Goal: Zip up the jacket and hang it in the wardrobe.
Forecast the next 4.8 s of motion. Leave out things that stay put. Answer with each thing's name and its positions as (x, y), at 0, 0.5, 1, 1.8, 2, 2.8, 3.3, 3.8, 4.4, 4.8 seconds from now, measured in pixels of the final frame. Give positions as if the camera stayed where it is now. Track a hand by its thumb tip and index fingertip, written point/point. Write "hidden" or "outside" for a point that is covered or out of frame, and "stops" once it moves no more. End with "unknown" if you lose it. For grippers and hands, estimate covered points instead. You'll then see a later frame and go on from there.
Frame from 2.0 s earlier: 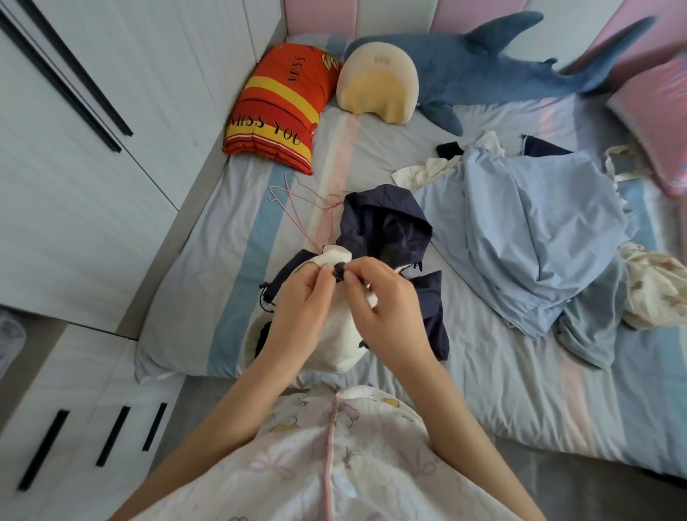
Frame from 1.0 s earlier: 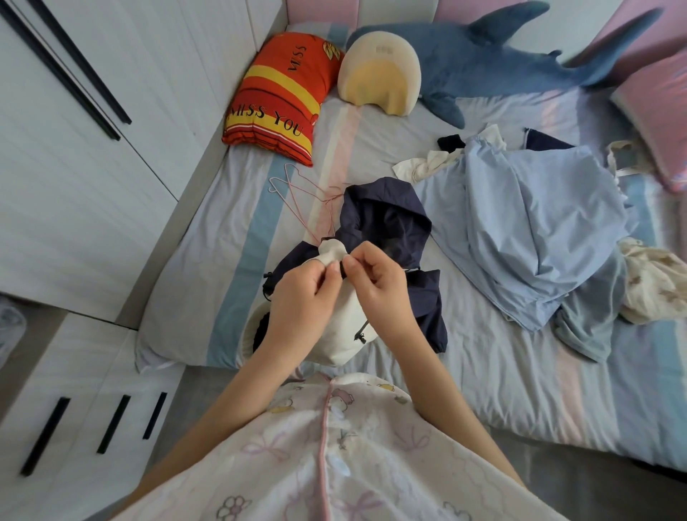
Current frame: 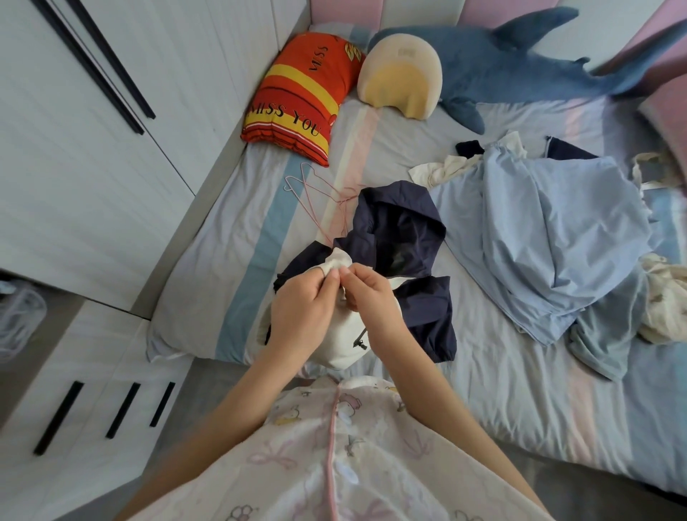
navy and cream hooded jacket: (367, 277) (368, 280) (370, 284) (386, 263) (400, 244) (483, 73) (393, 232) (378, 270) (375, 286) (370, 294)
left hand: (332, 266)/(335, 287) (339, 270)/(330, 303) (354, 273)/(359, 282) (384, 200)/(388, 208) (433, 123)/(429, 147) outside (344, 343)/(345, 345) (353, 334)/(368, 319) (351, 339)/(367, 320) (350, 345)/(359, 327)
right hand: (340, 270)/(343, 289) (347, 266)/(352, 285) (375, 263)/(374, 285) (350, 292)/(388, 254) (384, 237)/(397, 238) outside (450, 349)/(445, 331) (362, 348)/(369, 339) (362, 363)/(358, 353) (362, 359)/(365, 363)

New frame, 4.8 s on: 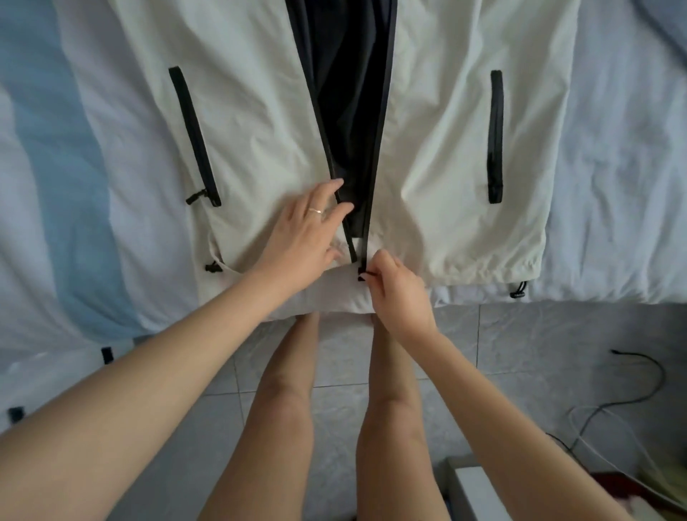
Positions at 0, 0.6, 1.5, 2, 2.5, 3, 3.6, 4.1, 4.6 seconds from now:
navy and cream hooded jacket: (349, 118) (359, 162) (354, 182) (365, 193) (372, 211) (376, 216) (376, 211) (375, 212) (370, 215)
left hand: (336, 251)/(346, 207) (368, 264)/(370, 270) (348, 262)/(347, 264) (351, 249)/(358, 268) (361, 260)/(360, 260) (383, 260)/(381, 265) (381, 261)/(378, 267) (382, 263)/(381, 276) (372, 275)/(370, 280)
right hand: (369, 270)/(378, 277) (373, 282)/(368, 286) (345, 281)/(346, 282) (380, 268)/(383, 277) (374, 267)/(372, 273) (387, 269)/(387, 278) (385, 269)/(391, 276) (383, 267)/(387, 276) (378, 272)/(387, 284)

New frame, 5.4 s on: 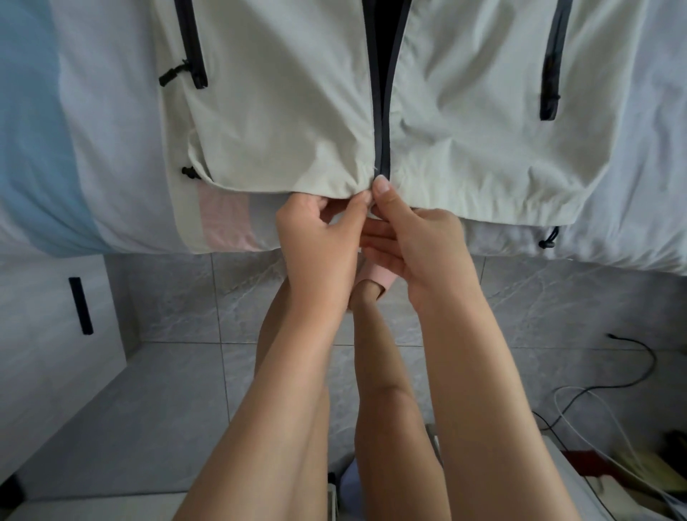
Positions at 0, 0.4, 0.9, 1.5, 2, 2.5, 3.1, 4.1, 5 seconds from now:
navy and cream hooded jacket: (389, 95) (390, 107) (391, 111) (380, 114) (369, 105) (368, 94) (368, 87) outside outside
left hand: (364, 190)/(362, 187) (366, 209)/(366, 211) (368, 201)/(365, 205) (352, 207)/(345, 205) (357, 206)/(359, 205) (362, 192)/(358, 211) (359, 177)/(363, 187) (376, 145)/(386, 205) (336, 54)/(283, 115)
right hand: (376, 179)/(363, 210) (378, 209)/(379, 224) (378, 201)/(366, 233) (375, 226)/(407, 251) (376, 191)/(370, 194) (379, 186)/(369, 186) (369, 162)/(365, 164) (385, 54)/(395, 79) outside

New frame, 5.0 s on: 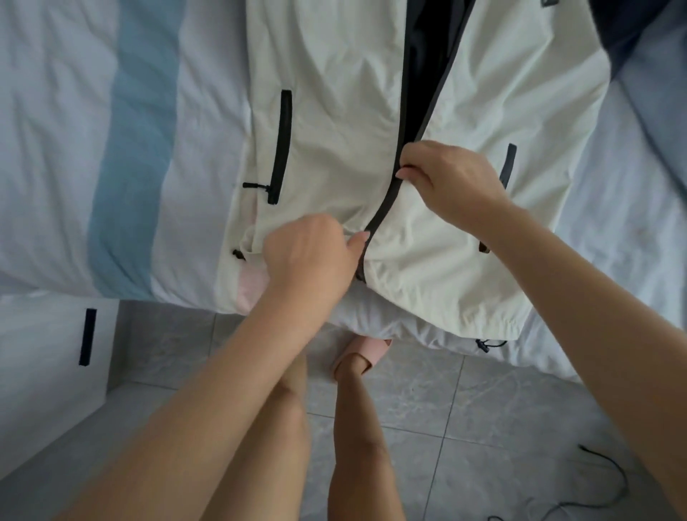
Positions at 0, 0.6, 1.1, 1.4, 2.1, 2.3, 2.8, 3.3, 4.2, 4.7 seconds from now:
navy and cream hooded jacket: (408, 134) (416, 95) (417, 46) (432, 17) outside outside outside (427, 44) (366, 144) (349, 185)
left hand: (369, 217)/(330, 249) (392, 177)/(378, 192) (387, 149)/(358, 166) (430, 70)/(413, 84) (433, 51)/(412, 47) (439, 71)/(412, 68) (424, 109)/(395, 105) (407, 32)/(392, 45) (222, 51)/outside (315, 113)/(252, 3)
right hand: (404, 162)/(409, 172) (417, 132)/(418, 142) (434, 65)/(432, 83) (444, 38)/(443, 62) outside outside outside (440, 13)/(442, 20) (448, 75)/outside (411, 147)/(423, 147)

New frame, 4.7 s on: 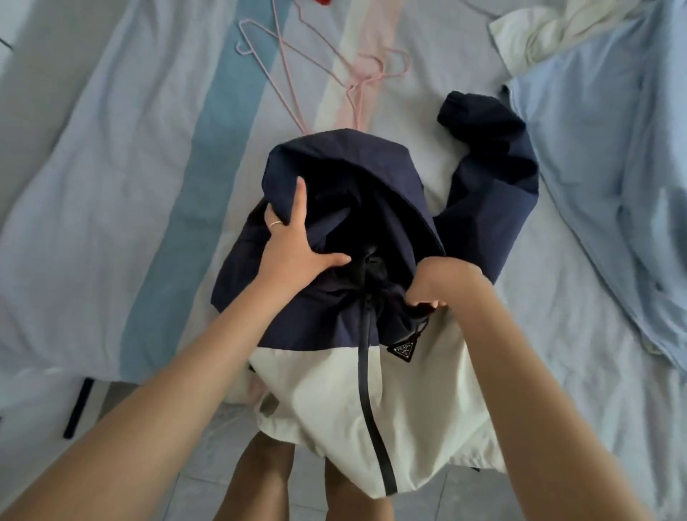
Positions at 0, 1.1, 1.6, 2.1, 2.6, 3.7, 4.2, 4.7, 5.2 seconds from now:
navy and cream hooded jacket: (365, 317) (314, 299) (310, 296) hidden hidden hidden hidden hidden hidden
pink wire hanger: (320, 67) (322, 64) outside hidden hidden hidden hidden hidden hidden
left hand: (341, 258)/(304, 182) (207, 280)/(225, 251) (199, 249)/(223, 188) unknown
right hand: (415, 289)/(425, 293) (360, 134)/(347, 107) outside/(465, 6) unknown

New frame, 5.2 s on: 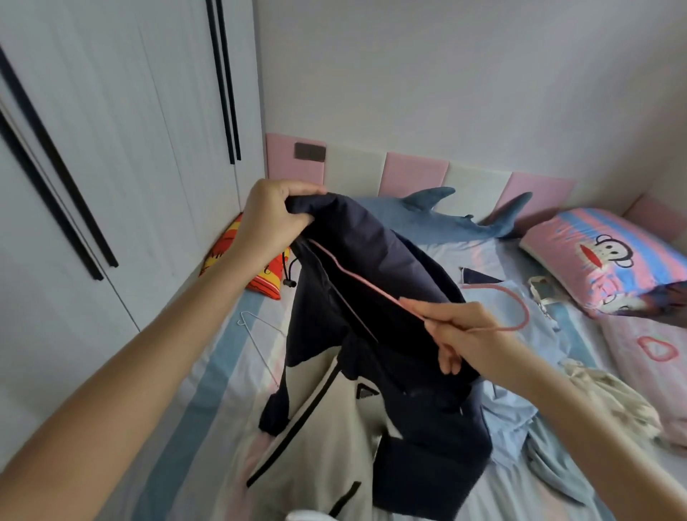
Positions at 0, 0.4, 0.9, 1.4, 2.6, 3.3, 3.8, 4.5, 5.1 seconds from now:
navy and cream hooded jacket: (365, 365) (376, 380) (393, 404) (441, 382) (447, 364) (447, 383) (436, 382) (455, 346) (422, 324)
pink wire hanger: (399, 309) (418, 325) (466, 289) (501, 289) (490, 270) (474, 257) (475, 244) (499, 253) (547, 264)
left hand: (308, 215)/(323, 188) (312, 220)/(320, 191) (471, 275)/(480, 238) (334, 269)/(340, 277) (393, 232)/(413, 212) (482, 379)/(470, 317) (504, 314)/(489, 301) (342, 271)/(334, 235) (343, 225)/(335, 217)
right hand: (429, 320)/(399, 301) (443, 331)/(407, 315) (433, 294)/(424, 288) (480, 269)/(475, 273) (478, 233)/(470, 251) (454, 217)/(452, 232) (459, 225)/(456, 250) (466, 214)/(471, 231) (537, 214)/(544, 234)

